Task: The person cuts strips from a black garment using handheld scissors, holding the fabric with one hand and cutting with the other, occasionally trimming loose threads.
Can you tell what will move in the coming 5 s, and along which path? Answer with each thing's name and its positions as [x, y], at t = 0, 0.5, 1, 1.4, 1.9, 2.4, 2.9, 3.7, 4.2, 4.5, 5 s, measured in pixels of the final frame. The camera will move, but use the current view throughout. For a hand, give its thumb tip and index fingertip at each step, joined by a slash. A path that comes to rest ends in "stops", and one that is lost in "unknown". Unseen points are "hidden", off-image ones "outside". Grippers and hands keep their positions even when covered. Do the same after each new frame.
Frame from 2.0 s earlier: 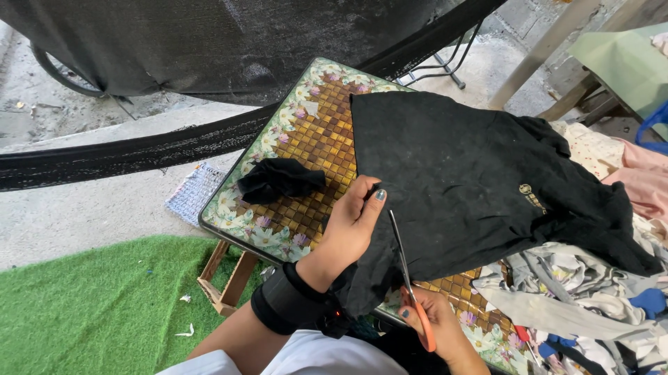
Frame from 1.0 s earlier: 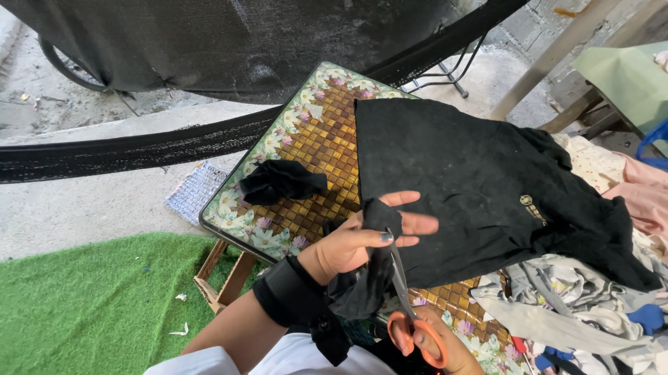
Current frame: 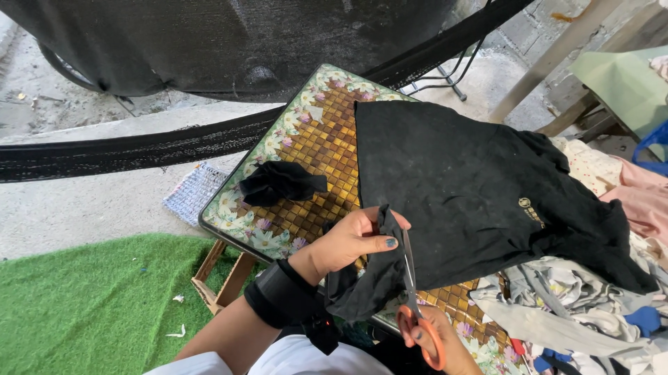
orange-handled scissors: [412, 297] [411, 297] [409, 295] [407, 295] [406, 294] [407, 293] [407, 289] [414, 284] [610, 311] [575, 290] [574, 306]
black fabric strip: [376, 271] [373, 273] [369, 275] [369, 275] [370, 278] [370, 283] [367, 288] [368, 292] [361, 281] [366, 288] [355, 276]
left hand: [394, 245]/[406, 229] [388, 221]/[381, 225] [389, 225]/[385, 211] [393, 228]/[386, 230] [395, 230]/[389, 234] [399, 235]/[394, 239] [403, 250]/[399, 252] [406, 260]/[409, 257] [380, 244]/[383, 243] [393, 252]/[395, 253] [347, 226]/[351, 221]
right hand: [415, 330]/[396, 324] [399, 316]/[402, 323] [398, 315]/[399, 319] [397, 315]/[397, 316] [399, 316]/[395, 319] [398, 307]/[390, 309] [406, 311]/[386, 312] [406, 298]/[398, 305] [642, 331]/[574, 294] [542, 279]/[525, 269] [550, 296]/[531, 291]

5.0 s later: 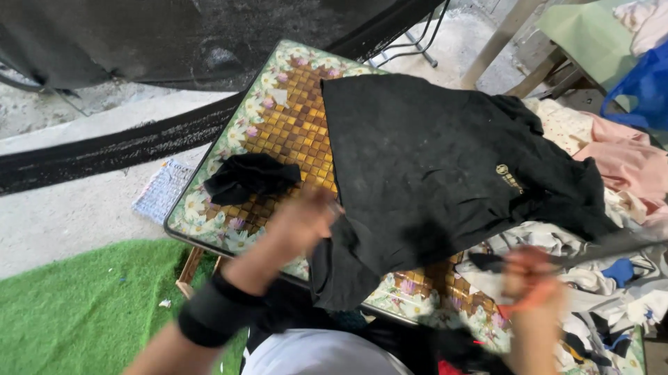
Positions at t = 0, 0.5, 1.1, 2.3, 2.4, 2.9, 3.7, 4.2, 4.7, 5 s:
orange-handled scissors: [558, 267] [564, 299] [433, 335] [420, 335] [414, 321] [414, 326] [446, 337] [436, 356] [409, 320] [405, 307]
black T-shirt with gold logo: [449, 167] [449, 167] [449, 167] [416, 154] [415, 154] [407, 154] [423, 161] [445, 157] [429, 155] [416, 154]
black fabric strip: [342, 262] [260, 88] [255, 158] stops
left hand: [329, 212]/[333, 207] [130, 2]/[180, 19] [345, 242]/[352, 237] [369, 273]/[373, 270] [370, 274]/[374, 272] [367, 273]/[372, 270] [392, 211]/[396, 205] [391, 255]/[399, 252] [368, 278]/[371, 277] [366, 282]/[368, 282]
right hand: [536, 260]/[518, 256] [554, 297]/[557, 301] [427, 343]/[422, 350] [423, 348]/[419, 367] [415, 328]/[411, 356] [413, 330]/[420, 363] [447, 353]/[444, 367] [434, 366]/[425, 374] [411, 330]/[408, 354] [404, 312]/[405, 340]

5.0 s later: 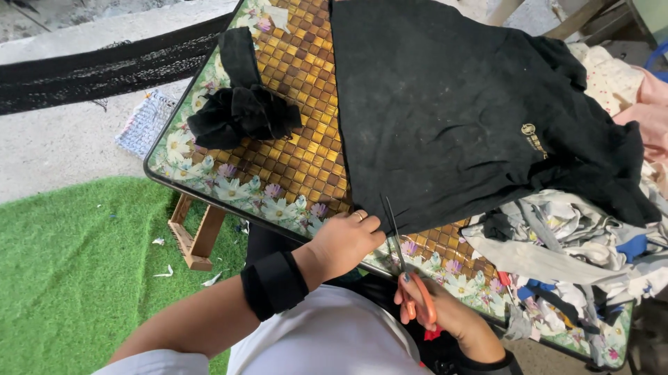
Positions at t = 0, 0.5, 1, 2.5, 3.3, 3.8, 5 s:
orange-handled scissors: [404, 269] [407, 277] [408, 275] [398, 230] [387, 202] [386, 182] [380, 149]
black T-shirt with gold logo: [459, 115] [455, 113] [450, 113] [447, 116] [438, 110] [442, 110] [449, 114]
right hand: [403, 275]/[400, 300] [401, 286]/[408, 312] [402, 281]/[410, 309] [396, 236]/[399, 264] [384, 203]/[389, 235] [382, 183]/[386, 219] [373, 148]/[385, 180]

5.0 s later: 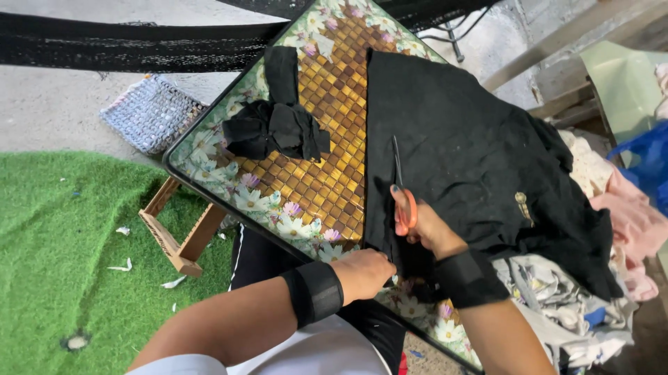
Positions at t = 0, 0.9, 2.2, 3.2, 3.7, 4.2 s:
orange-handled scissors: [401, 189] [401, 148] [396, 96] [400, 73] stops
black T-shirt with gold logo: [466, 172] [471, 170] [470, 163] [477, 171] [480, 175] [480, 177]
black fabric strip: [378, 198] [379, 181] [377, 172] [382, 179] [384, 182] [379, 185]
right hand: [396, 187]/[398, 217] [394, 145]/[397, 177] [390, 88]/[393, 121] [392, 64]/[399, 97] [390, 59]/[401, 90] [388, 65]/[399, 94]

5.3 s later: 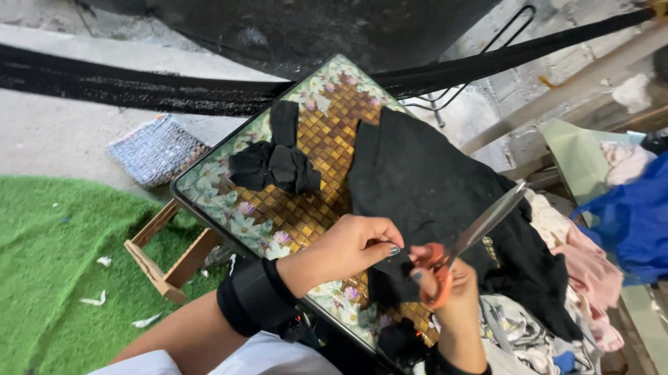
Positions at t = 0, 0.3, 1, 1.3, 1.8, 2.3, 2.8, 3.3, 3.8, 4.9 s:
orange-handled scissors: [455, 252] [469, 268] [461, 278] [505, 285] [451, 268] [469, 274] [462, 276] [449, 282] [477, 283] [402, 306]
black fabric strip: [378, 255] [386, 265] [385, 278] [391, 293] [381, 287] [387, 287] [383, 286] [381, 284] [391, 281] [378, 270]
left hand: [392, 251]/[397, 247] [401, 282]/[406, 259] [401, 302]/[393, 280] [379, 306]/[357, 289] [405, 291]/[411, 258] [407, 278]/[406, 264] [404, 270]/[403, 256] [409, 268]/[401, 254] [403, 291]/[389, 271] [397, 240]/[404, 214]
right hand: [413, 273]/[417, 253] [422, 280]/[426, 267] [420, 288]/[427, 281] [457, 281]/[463, 279] [418, 279]/[421, 271] [429, 272]/[437, 266] [422, 274]/[428, 267] [407, 281]/[413, 276] [431, 275]/[436, 269] [403, 326]/[377, 320]

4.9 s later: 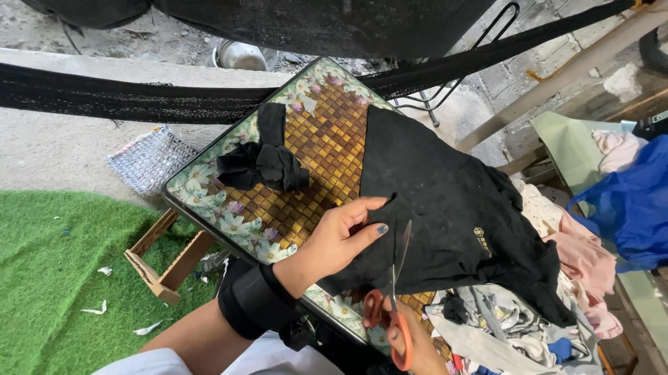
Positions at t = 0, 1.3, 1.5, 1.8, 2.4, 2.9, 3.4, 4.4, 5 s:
orange-handled scissors: [394, 298] [390, 297] [390, 299] [391, 297] [392, 296] [386, 300] [390, 293] [449, 289] outside
black fabric strip: [365, 260] [366, 264] [365, 268] [366, 270] [364, 274] [362, 274] [362, 277] [361, 277] [347, 268]
left hand: [382, 231]/[388, 206] [389, 256]/[397, 230] [388, 254]/[394, 228] [389, 261]/[398, 232] [388, 271]/[399, 239] [384, 243]/[395, 245] [391, 253]/[393, 262] [393, 276]/[371, 276] [359, 262]/[365, 243]
right hand: [393, 316]/[371, 314] [385, 316]/[370, 318] [380, 315]/[373, 324] [385, 315]/[369, 318] [383, 313]/[380, 324] [385, 327]/[367, 321] [381, 312]/[373, 321] [412, 303]/[415, 304] outside/[532, 373]

